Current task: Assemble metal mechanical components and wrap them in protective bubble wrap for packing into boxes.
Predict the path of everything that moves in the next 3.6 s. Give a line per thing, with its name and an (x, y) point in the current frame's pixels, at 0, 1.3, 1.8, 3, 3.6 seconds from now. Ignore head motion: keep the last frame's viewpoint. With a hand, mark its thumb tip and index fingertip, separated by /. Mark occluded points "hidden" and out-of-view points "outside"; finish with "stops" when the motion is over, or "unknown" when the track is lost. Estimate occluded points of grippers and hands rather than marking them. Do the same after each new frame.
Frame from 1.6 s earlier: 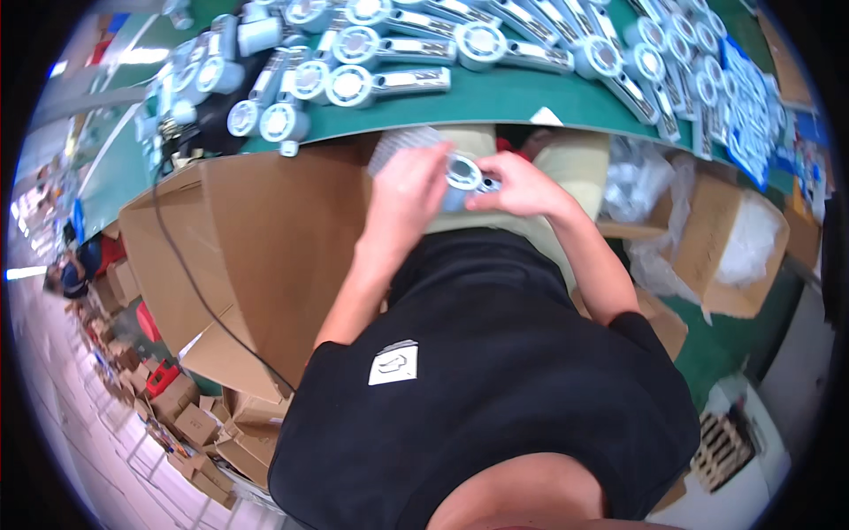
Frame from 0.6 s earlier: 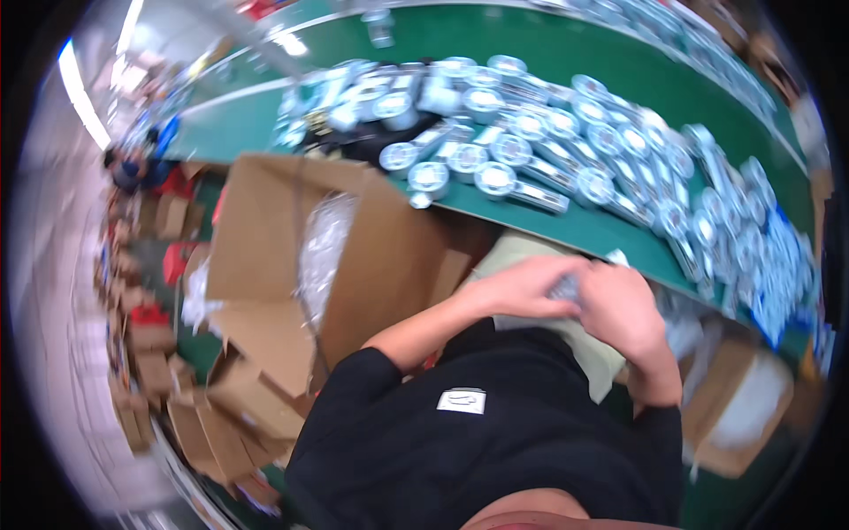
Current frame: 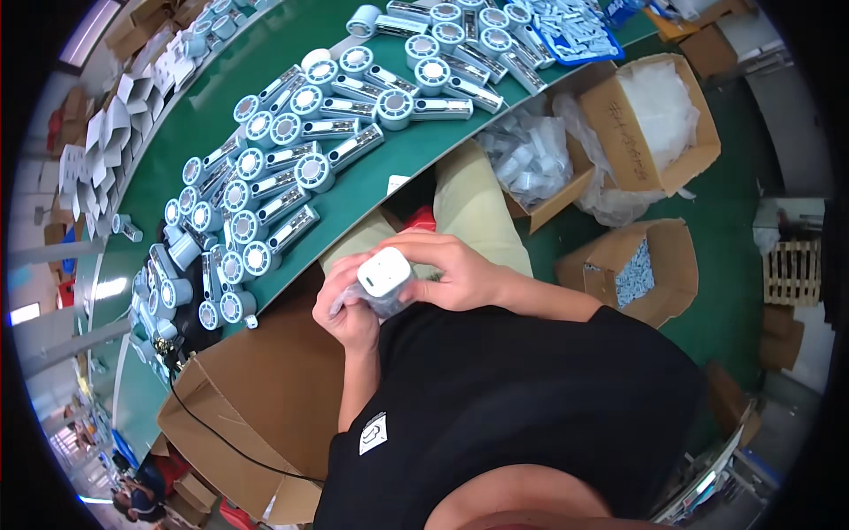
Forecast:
light blue handheld fan: (418, 109) (411, 113) (425, 149) (382, 170) (375, 176)
stack of bubble wrap pouches: (659, 109) (659, 109) (659, 109) (645, 112) (626, 113)
left hand: (350, 296)/(348, 265) (410, 132)/(410, 103) (423, 160)/(426, 134) (390, 166)/(380, 153) (459, 229)/(451, 185)
right hand: (399, 306)/(379, 260) (540, 119)/(536, 122) (625, 139)/(624, 137) (642, 92)/(653, 83) (661, 140)/(657, 124)

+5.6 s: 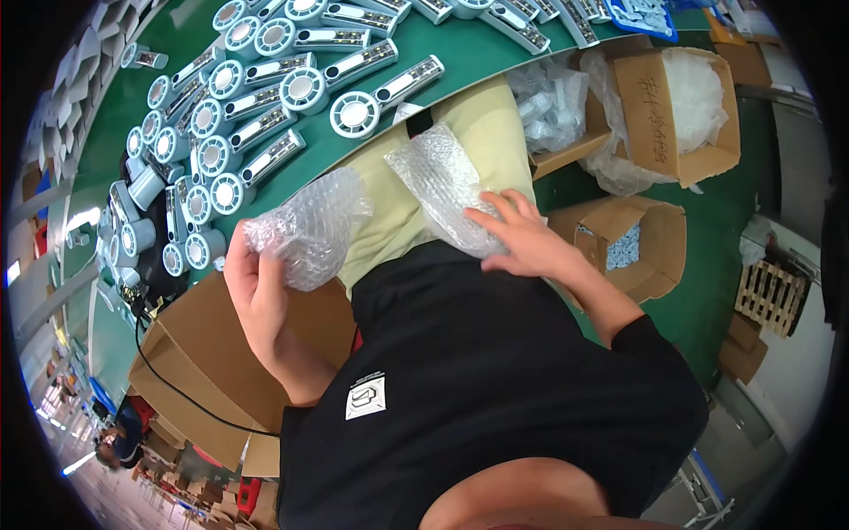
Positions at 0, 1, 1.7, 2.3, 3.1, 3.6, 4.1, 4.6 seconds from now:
light blue handheld fan: (382, 99) (382, 99) (382, 99) (535, 188) (522, 196) (515, 166) (595, 232) (594, 94)
stack of bubble wrap pouches: (444, 185) (471, 112) (526, 117) (526, 117) (526, 117) (526, 117) (526, 117) (502, 111)
clear bubble wrap pouch: (312, 228) (299, 198) (376, 199) (455, 149) (449, 183) (511, 162) (598, 228) (593, 98)
left hand: (274, 249)/(275, 226) (268, 224)/(267, 199) (363, 235)/(371, 219) (491, 173)/(491, 177) (511, 182)/(499, 168) (506, 175)/(503, 178) (525, 241)/(539, 199) (452, 151)/(457, 132)
right hand: (494, 238)/(476, 210) (497, 116)/(490, 90) (429, 119)/(412, 80) (536, 215)/(543, 186) (539, 205)/(537, 181) (539, 200)/(543, 159) (604, 232)/(609, 227) (610, 102)/(615, 93)

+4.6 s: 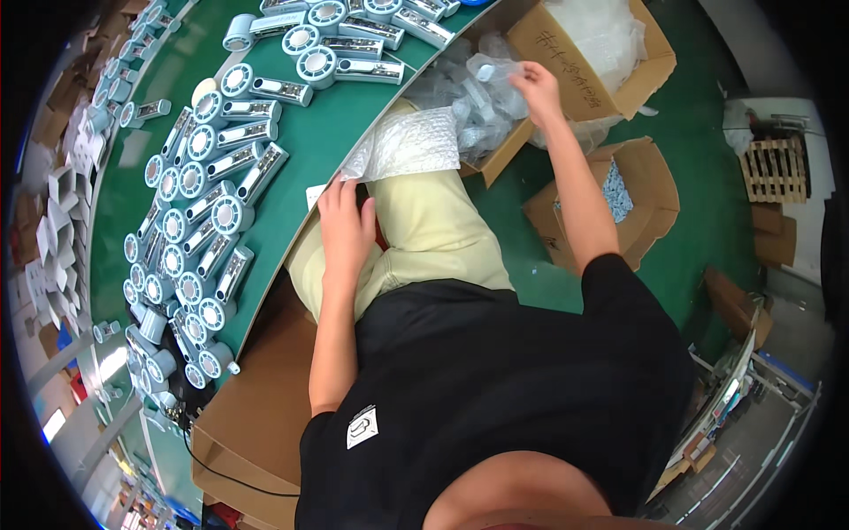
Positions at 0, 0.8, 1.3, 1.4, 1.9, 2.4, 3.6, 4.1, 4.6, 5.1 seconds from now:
stack of bubble wrap pouches: (405, 146) (405, 147) (396, 155) (403, 161) (400, 126) hidden (386, 140) stops
clear bubble wrap pouch: hidden (411, 145) (498, 179) (523, 182) (391, 224) (361, 202) hidden hidden hidden (371, 220)
light blue handheld fan: (143, 111) (143, 111) (143, 111) (143, 111) (143, 111) (143, 111) (175, 10) outside outside hidden
left hand: (375, 204)/(371, 186) (377, 183)/(378, 168) (402, 203)/(405, 189) (408, 213)/(412, 198) (398, 180)/(400, 158) (327, 259)/(331, 205) (377, 252)/(376, 231) (331, 243)/(344, 213) (339, 233)/(332, 211) (351, 246)/(342, 231)
right hand: (515, 77)/(516, 66) (467, 116)/(460, 116) (543, 159)/(536, 146) (563, 159)/(557, 141) (428, 169)/(411, 162) (402, 164)/(391, 157) (204, 7)/outside outside outside (160, 37)/(153, 39)

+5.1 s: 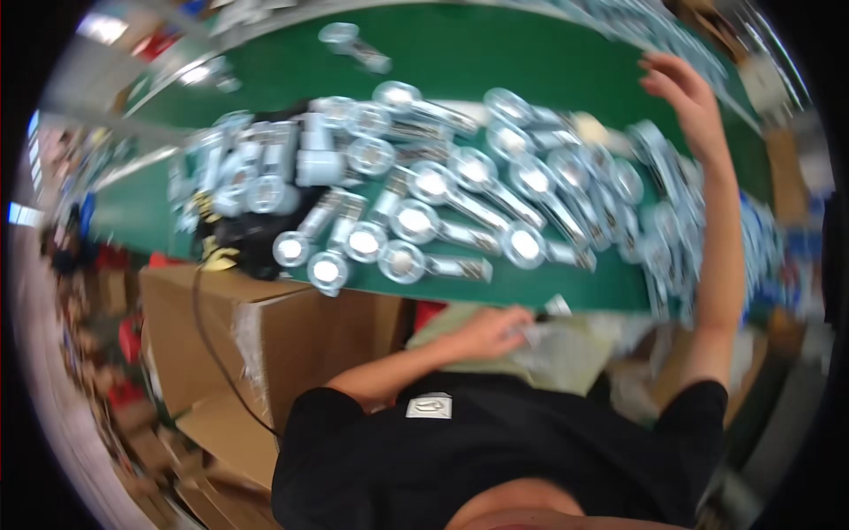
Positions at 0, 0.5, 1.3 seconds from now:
clear bubble wrap pouch: (550, 347) (515, 372) (531, 352)
left hand: (518, 339)/(525, 325) (492, 360)/(504, 352) (556, 385)/(552, 379)
right hand: (662, 83)/(653, 65) (541, 377)/(540, 358) (650, 301)/(669, 296)

